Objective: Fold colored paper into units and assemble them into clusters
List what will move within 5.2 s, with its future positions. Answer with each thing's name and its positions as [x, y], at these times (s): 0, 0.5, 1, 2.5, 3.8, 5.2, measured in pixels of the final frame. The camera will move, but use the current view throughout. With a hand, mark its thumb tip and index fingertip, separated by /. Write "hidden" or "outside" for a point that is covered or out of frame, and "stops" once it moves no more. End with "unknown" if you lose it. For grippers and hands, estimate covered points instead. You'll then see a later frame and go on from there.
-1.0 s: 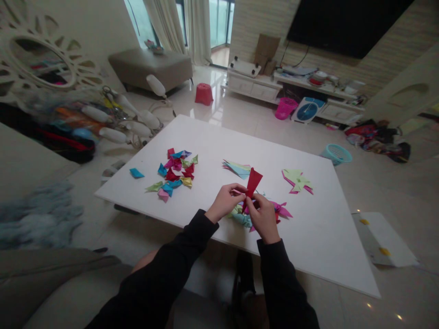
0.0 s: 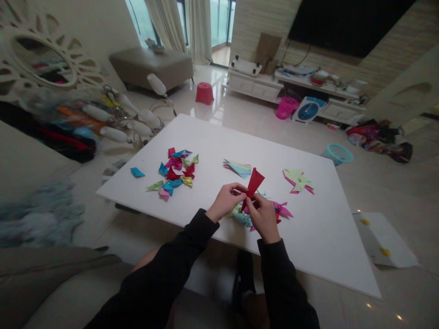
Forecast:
red folded paper triangle: [255, 181] [260, 183] [270, 190] [267, 188] [266, 188] [247, 181]
left hand: [246, 196]/[248, 193] [249, 201]/[248, 194] [251, 202]/[249, 205] [245, 188]/[243, 188] [246, 189]/[244, 189] [238, 179]/[234, 181]
right hand: [247, 198]/[246, 203] [252, 195]/[251, 198] [272, 189]/[272, 193] [275, 191]/[277, 194] [272, 192]/[275, 195] [264, 194]/[264, 196]

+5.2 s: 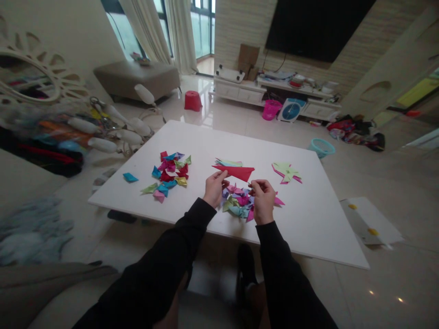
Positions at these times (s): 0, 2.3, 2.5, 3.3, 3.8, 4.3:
red folded paper triangle: [237, 173] [231, 166] stops
light green paper unit: [150, 188] [151, 190] [146, 175] [249, 199] [241, 195] [252, 196]
left hand: [229, 170]/[225, 174] [150, 193]/[146, 192] [151, 186]/[150, 183] [242, 204]/[245, 204] [232, 195]/[237, 196] [239, 196]/[243, 192]
right hand: [253, 181]/[254, 183] [251, 188]/[251, 188] [252, 188]/[251, 188] [251, 201]/[249, 191] [247, 200]/[243, 198] [259, 203]/[256, 203]

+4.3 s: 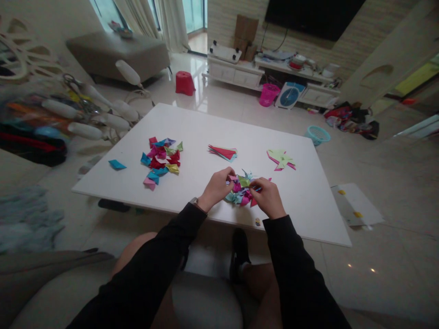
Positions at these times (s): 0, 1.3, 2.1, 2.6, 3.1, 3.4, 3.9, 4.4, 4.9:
light green paper unit: [244, 182] [304, 212] stops
yellow paper unit: [173, 168] [173, 168] [173, 168] [173, 168] [177, 164] [221, 162] [229, 167] [230, 177] [233, 176]
left hand: [231, 183]/[236, 178] [230, 178]/[231, 178] [215, 174]/[216, 171] [195, 175]/[185, 174] [199, 171]/[197, 168] [221, 176]/[225, 173] [223, 178]/[226, 180] [223, 182]/[226, 186] [228, 178]/[231, 175]
right hand: [252, 188]/[249, 189] [273, 187]/[275, 184] [252, 180]/[252, 177] [250, 187]/[249, 184] [245, 186]/[243, 184] [239, 187]/[240, 187] [239, 170]/[238, 170] [234, 180]/[237, 175] [235, 177]/[238, 175]

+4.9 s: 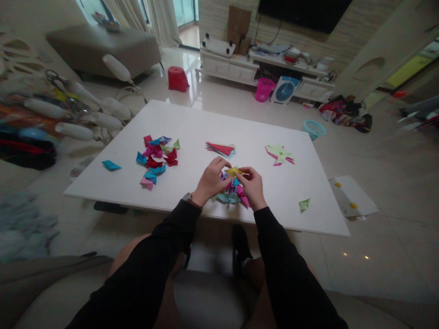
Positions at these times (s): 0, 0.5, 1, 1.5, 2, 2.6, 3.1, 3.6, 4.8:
left hand: [229, 174]/[231, 171] [231, 178]/[234, 175] [231, 176]/[232, 177] [232, 178]/[233, 178] [230, 178]/[230, 180] [230, 176]/[229, 178] stops

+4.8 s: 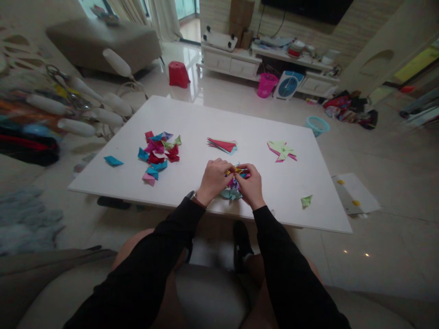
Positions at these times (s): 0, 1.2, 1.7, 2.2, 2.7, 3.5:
yellow paper unit: [236, 170] [272, 175] [300, 201] stops
blue paper unit: [160, 166] [160, 166] [160, 166] [160, 166] [180, 155] [249, 182]
left hand: [232, 173]/[234, 173] [233, 172]/[236, 168] [221, 171]/[223, 168] [182, 171]/[173, 168] [183, 167]/[183, 164] [242, 184]/[248, 178]
right hand: [237, 174]/[237, 169] [275, 175]/[275, 179] [302, 202]/[304, 203] [282, 182]/[283, 182] [260, 186]/[259, 187] [250, 187]/[249, 185]

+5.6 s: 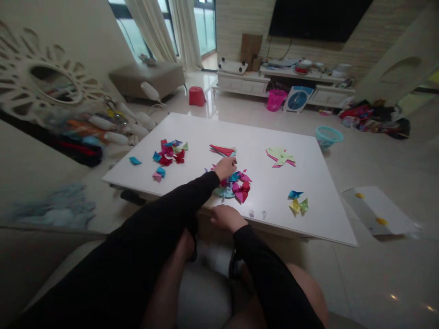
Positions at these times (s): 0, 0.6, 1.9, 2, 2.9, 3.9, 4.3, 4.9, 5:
pink paper unit: [158, 176] [154, 173] [224, 181] [222, 180] [229, 182] [232, 179] [233, 179] [285, 198] [287, 199]
left hand: [233, 167]/[236, 165] [163, 179]/[157, 172] [222, 172]/[226, 176] unknown
right hand: [210, 220]/[212, 216] [211, 220]/[211, 218] [228, 179]/[230, 180] [226, 180]/[228, 180] [229, 181]/[230, 185] [235, 181]/[234, 185] [236, 181]/[236, 184] [287, 196]/[291, 197] [287, 199]/[292, 199]

